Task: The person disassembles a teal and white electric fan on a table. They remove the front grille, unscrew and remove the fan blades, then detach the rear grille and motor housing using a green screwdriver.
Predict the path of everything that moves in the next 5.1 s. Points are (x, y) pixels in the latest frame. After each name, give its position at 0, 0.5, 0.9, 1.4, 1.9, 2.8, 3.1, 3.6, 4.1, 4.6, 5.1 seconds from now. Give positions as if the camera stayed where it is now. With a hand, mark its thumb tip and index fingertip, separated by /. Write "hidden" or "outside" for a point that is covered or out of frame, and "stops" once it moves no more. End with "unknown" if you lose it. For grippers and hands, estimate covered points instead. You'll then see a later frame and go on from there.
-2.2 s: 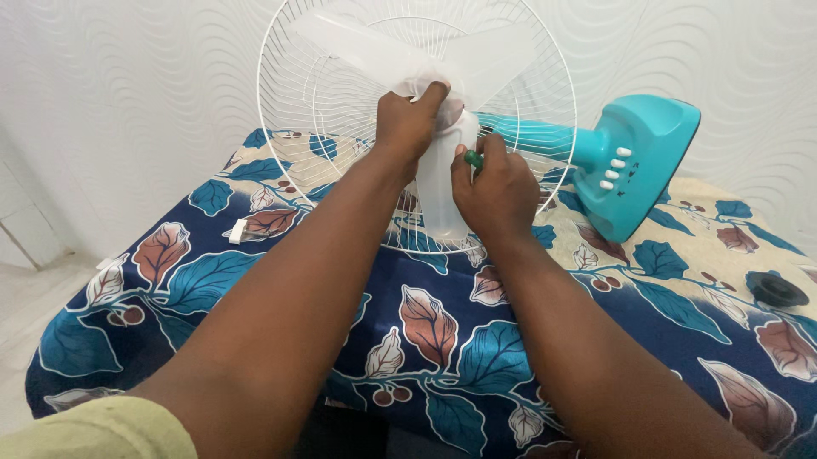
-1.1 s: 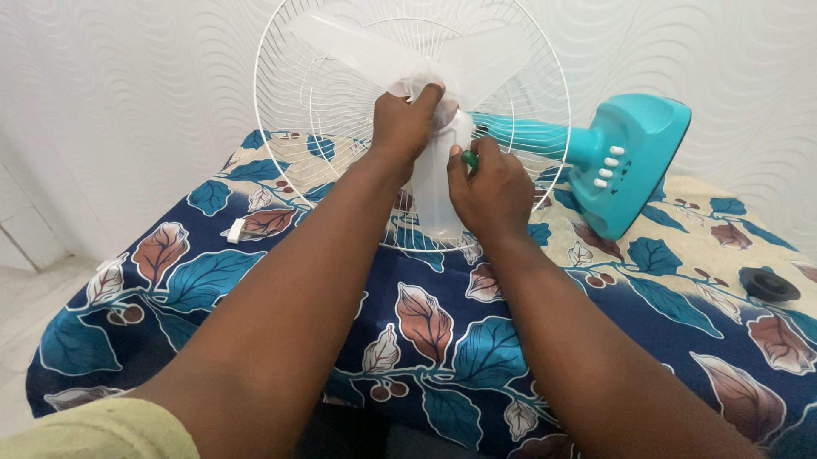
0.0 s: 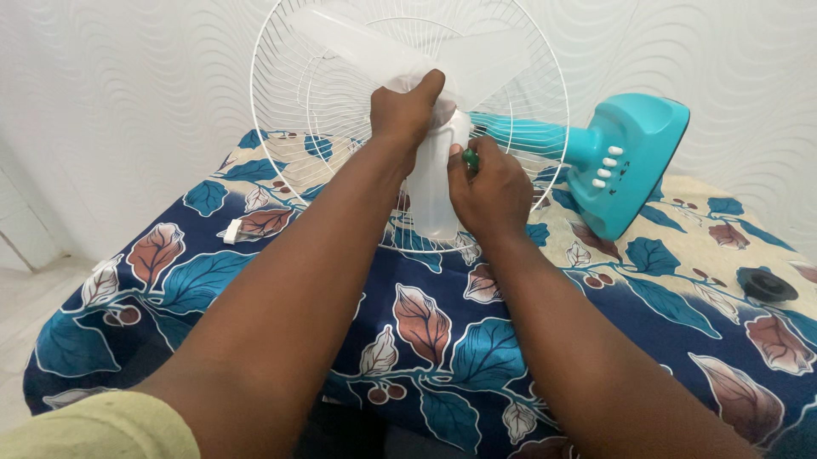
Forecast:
translucent white fan blade: (428, 87) (436, 90) (456, 86) (569, 80) (690, 99) (751, 210) (753, 225) (750, 241) (754, 243) (754, 251) (752, 251)
green screwdriver: (470, 158) (475, 159) (499, 139) (606, 114) (715, 143) (773, 217) (772, 228) (789, 237) (806, 245) (815, 260) (722, 217)
left hand: (439, 83)/(440, 99) (431, 72)/(441, 86) (440, 59)/(462, 76) (527, 66)/(526, 77) (624, 133)/(621, 149) (670, 235)/(646, 261) (672, 246)/(647, 265) (695, 276)/(644, 244) (684, 267)/(639, 247) (671, 277)/(628, 270) (669, 277)/(641, 258)
right hand: (454, 151)/(469, 153) (453, 149)/(467, 158) (468, 125)/(478, 150) (574, 99)/(563, 118) (687, 123)/(670, 148) (735, 210)/(732, 226) (740, 224)/(733, 237) (741, 241)/(752, 251) (772, 246)/(755, 250) (753, 273)/(766, 290) (770, 274)/(798, 295)

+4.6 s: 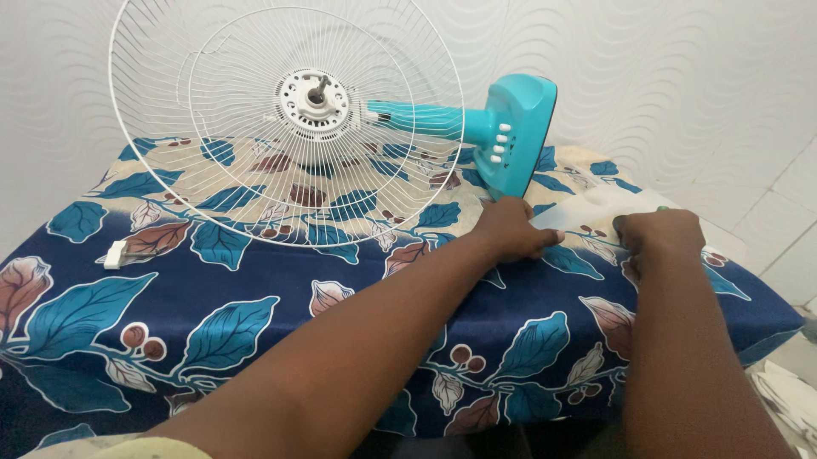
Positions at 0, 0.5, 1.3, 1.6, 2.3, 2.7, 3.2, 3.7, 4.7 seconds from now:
translucent white fan blade: (617, 208) (615, 208) (597, 209) stops
green screwdriver: (663, 209) (592, 181) (464, 131) (366, 142) (358, 148) stops
left hand: (561, 239)/(528, 238) (560, 240)/(537, 226) (346, 108)/(329, 100) (324, 119)/(306, 75) (328, 113)/(309, 77) (333, 105)/(301, 75) (310, 117)/(294, 75) (300, 118)/(294, 75) (312, 126)/(302, 79)
right hand: (622, 226)/(632, 240) (634, 226)/(655, 240) (446, 117)/(449, 132) (351, 140)/(355, 133) (350, 150)/(353, 138) stops

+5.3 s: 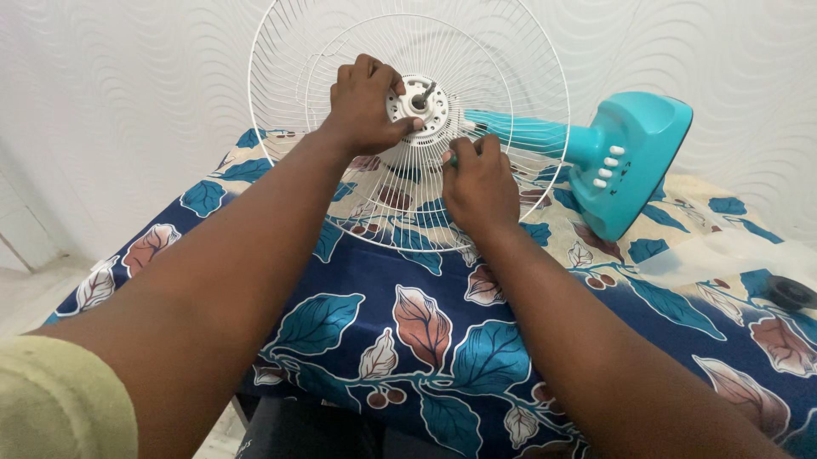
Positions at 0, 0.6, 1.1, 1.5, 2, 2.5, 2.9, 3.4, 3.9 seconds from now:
left hand: (416, 127)/(398, 92) (429, 119)/(394, 102) (415, 130)/(422, 86) (402, 120)/(420, 83) (395, 115)/(423, 84) (423, 123)/(396, 97) (436, 118)/(399, 118) (406, 123)/(399, 107) (418, 130)/(403, 91)

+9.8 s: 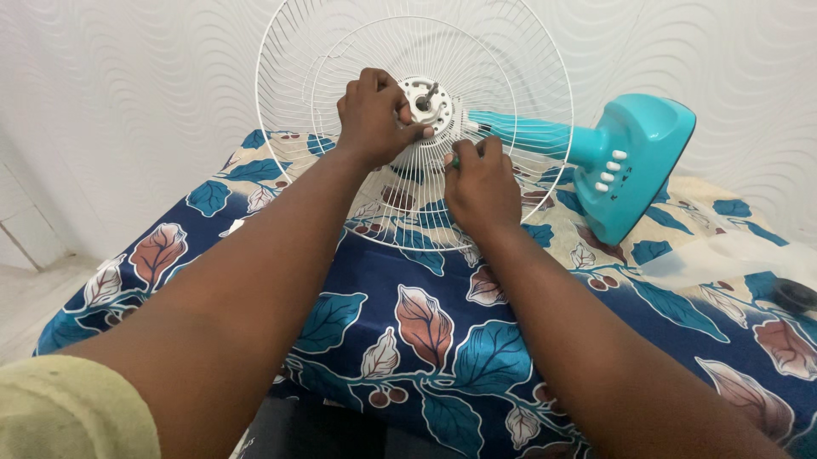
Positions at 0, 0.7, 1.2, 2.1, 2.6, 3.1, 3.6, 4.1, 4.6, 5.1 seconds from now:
left hand: (431, 136)/(403, 109) (430, 135)/(398, 100) (431, 133)/(406, 79) (426, 133)/(402, 93) (427, 133)/(400, 105) (428, 134)/(396, 105) (429, 132)/(399, 91) (429, 132)/(400, 88) (429, 134)/(401, 103) (429, 134)/(397, 100)
right hand: (448, 161)/(454, 151) (448, 162)/(455, 153) (436, 164)/(443, 128) (437, 165)/(442, 113) (437, 164)/(443, 115) (436, 164)/(446, 109) (438, 164)/(443, 111) stops

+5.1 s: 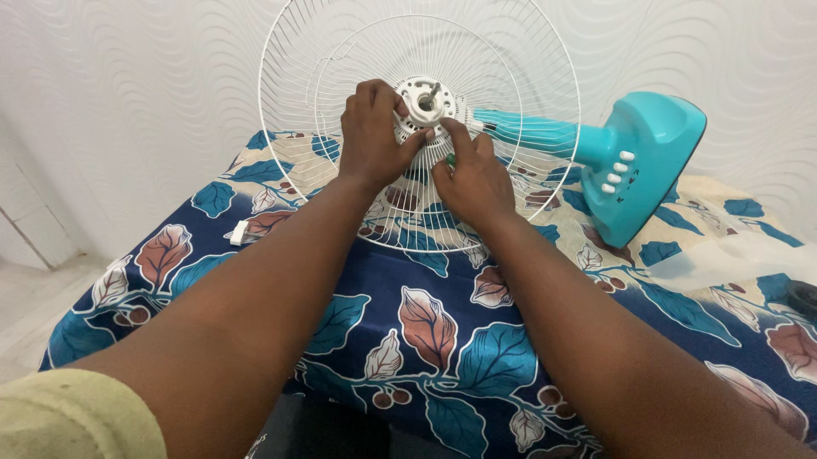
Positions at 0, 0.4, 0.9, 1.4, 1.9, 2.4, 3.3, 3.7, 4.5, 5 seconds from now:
green screwdriver: (451, 159) (451, 160) (451, 159) (450, 160) (451, 160) (451, 160) (451, 160) (450, 163) (460, 165) (467, 162)
left hand: (432, 135)/(400, 101) (433, 135)/(404, 97) (431, 135)/(404, 100) (430, 135)/(399, 104) (430, 134)/(399, 104) (432, 130)/(407, 97) (427, 122)/(416, 80) (430, 120)/(418, 77) (425, 117)/(420, 81) (420, 113)/(415, 82)
right hand: (441, 165)/(447, 118) (441, 164)/(449, 119) (441, 163)/(449, 119) (440, 166)/(448, 114) (441, 166)/(452, 110) (440, 165)/(447, 108) (440, 165)/(448, 107) (440, 163)/(456, 105) (450, 160)/(458, 132) (451, 154)/(462, 134)

